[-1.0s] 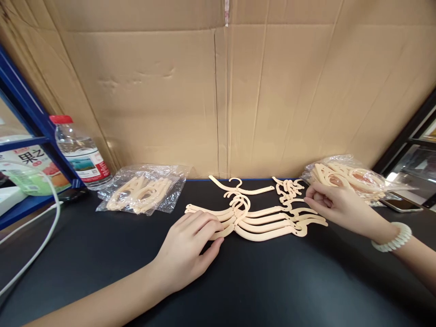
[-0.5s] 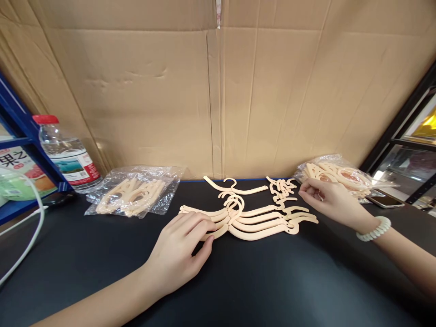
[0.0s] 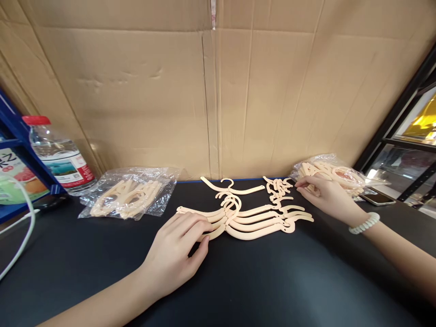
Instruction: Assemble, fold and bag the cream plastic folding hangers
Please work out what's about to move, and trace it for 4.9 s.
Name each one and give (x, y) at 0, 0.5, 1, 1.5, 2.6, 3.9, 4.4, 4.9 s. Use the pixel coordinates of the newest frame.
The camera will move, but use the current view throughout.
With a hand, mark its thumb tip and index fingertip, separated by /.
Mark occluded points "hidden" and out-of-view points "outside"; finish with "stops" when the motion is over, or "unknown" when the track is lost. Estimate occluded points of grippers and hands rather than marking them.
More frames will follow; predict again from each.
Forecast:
cream folding hanger: (230, 191) (230, 191) (230, 191) (230, 189) (223, 213) (218, 211) stops
cream hanger end piece: hidden hidden hidden hidden (289, 180) (286, 205) (283, 205) (287, 204)
left hand: (205, 233)/(213, 233) (205, 226)/(212, 226) (207, 191)/(216, 189) (220, 187)/(218, 189) (202, 221)/(204, 217) stops
right hand: (299, 187)/(296, 189) (297, 186)/(290, 186) (292, 185)/(288, 188) (294, 177)/(291, 181) (286, 197)/(285, 192) (280, 211)/(281, 219) (279, 214)/(278, 221) (279, 217)/(283, 220)

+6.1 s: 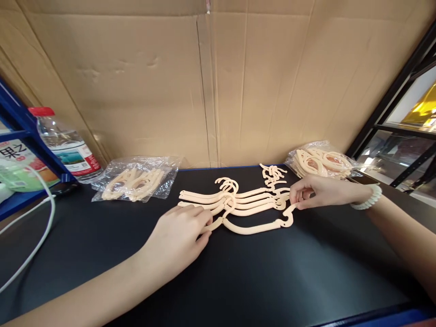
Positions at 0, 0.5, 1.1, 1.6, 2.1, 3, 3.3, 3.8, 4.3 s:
cream folding hanger: (225, 221) (227, 209) stops
cream hanger end piece: (290, 212) (285, 199) stops
left hand: (202, 224)/(204, 231) (211, 214)/(212, 212) (216, 220)/(216, 216) (217, 220)/(215, 217) (218, 218)/(217, 215) (217, 217)/(220, 217) (216, 217)/(219, 216) (207, 215)/(215, 213) (203, 213)/(211, 210)
right hand: (296, 208)/(296, 209) (294, 196)/(296, 198) (291, 197)/(296, 197) (285, 193)/(298, 194) (290, 173)/(302, 181) (301, 157)/(312, 170) (309, 154)/(315, 167) (306, 158)/(316, 171) (284, 175)/(298, 188)

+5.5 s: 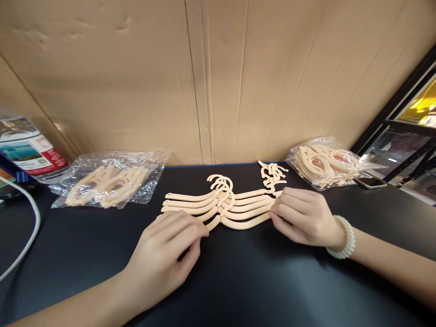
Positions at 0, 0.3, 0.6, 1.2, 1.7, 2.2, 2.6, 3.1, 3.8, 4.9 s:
cream folding hanger: (221, 219) (223, 218) (223, 213) (223, 207) (223, 207) (223, 207) (223, 207) (224, 207) (260, 199) (256, 202)
cream hanger end piece: hidden hidden hidden hidden hidden (240, 167) (199, 244) (164, 210) (154, 206) (160, 205)
left hand: (199, 238)/(212, 240) (218, 295)/(234, 243) (214, 289)/(230, 231) (206, 273)/(227, 237) (202, 264)/(217, 266) (203, 264)/(221, 246) (214, 252)/(219, 255) (186, 220)/(186, 225) (177, 213)/(175, 221) (183, 217)/(179, 223)
right hand: (271, 213)/(275, 221) (254, 252)/(245, 204) (252, 250)/(246, 202) (266, 196)/(256, 178) (271, 173)/(269, 177) (259, 172)/(261, 173) (226, 254)/(224, 258) (243, 215)/(249, 218) (262, 208)/(260, 198) (259, 210)/(260, 203)

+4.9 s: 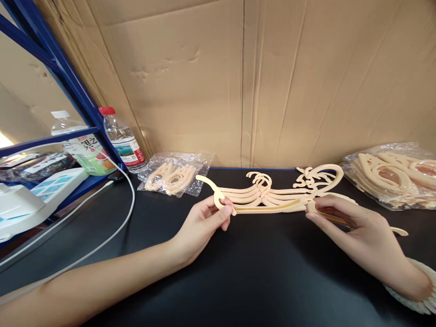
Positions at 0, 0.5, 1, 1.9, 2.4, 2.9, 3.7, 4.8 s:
cream folding hanger: (309, 204) (312, 208) (313, 206) (314, 208) (314, 211) (315, 217) (313, 206) (282, 219)
cream hanger end piece: (217, 193) (219, 193) (222, 192) (223, 193) (223, 193) (220, 194) (208, 209) (201, 236)
left hand: (236, 207)/(232, 211) (235, 207)/(232, 211) (237, 209)/(235, 212) (238, 210)/(236, 215) (236, 210)/(234, 215) (237, 214)/(230, 216) (240, 215)/(229, 218) (260, 309)/(278, 261)
right hand: (310, 214)/(310, 208) (313, 218)/(314, 210) (314, 215)/(314, 207) (316, 217)/(316, 211) (316, 218)/(317, 214) (319, 222)/(318, 221) (318, 221)/(318, 209) (302, 231)/(293, 232)

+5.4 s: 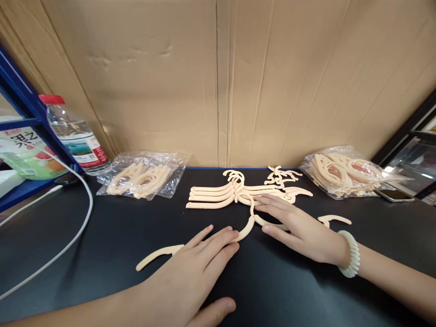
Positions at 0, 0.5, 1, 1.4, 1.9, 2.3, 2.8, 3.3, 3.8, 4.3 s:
cream folding hanger: (253, 218) (249, 207) (249, 212) stops
cream hanger end piece: (332, 219) (325, 214) (319, 209) (319, 209) (319, 209) (319, 209) (319, 209) (319, 209) (319, 209) hidden
cream hanger end piece: (166, 252) (165, 225) (160, 231) stops
cream hanger end piece: hidden hidden hidden hidden (290, 170) (291, 165) (240, 213) (229, 253) (225, 255) (210, 229)
left hand: (228, 308)/(246, 251) (220, 276)/(241, 230) (216, 265)/(240, 235) (216, 261)/(238, 234) (214, 260)/(235, 241) (216, 262)/(235, 246) (213, 236)/(219, 209) (229, 256)/(225, 213) (232, 254)/(231, 261) (223, 230)/(214, 235)
right hand: (263, 228)/(252, 209) (253, 214)/(243, 197) (287, 173)/(281, 172) (287, 171)/(283, 170) (288, 171)/(288, 173) (299, 159)/(297, 163) (251, 203)/(247, 204) (236, 251)/(234, 239) (244, 221)/(241, 220) (262, 195)/(263, 197)

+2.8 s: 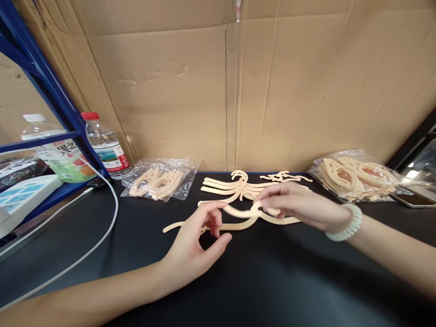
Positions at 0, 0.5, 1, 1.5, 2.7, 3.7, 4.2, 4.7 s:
cream folding hanger: (240, 193) (240, 193) (240, 193) (243, 194) (294, 191) (294, 201) (293, 204) (291, 205)
cream hanger end piece: (249, 213) (240, 248) (236, 249) (222, 226) (200, 203) (197, 202) (195, 201) (193, 200)
left hand: (225, 233)/(230, 209) (239, 250)/(235, 212) (243, 248)/(241, 255) (234, 227)/(226, 231) (222, 207)/(217, 211) (220, 212)/(212, 217) (219, 212)/(209, 217) (217, 214)/(208, 218)
right hand: (259, 204)/(256, 205) (246, 244)/(243, 236) (253, 220)/(250, 220) (270, 198)/(271, 199) (312, 203)/(305, 198) (313, 207)/(306, 203) (313, 209)/(307, 205) (312, 211)/(304, 206)

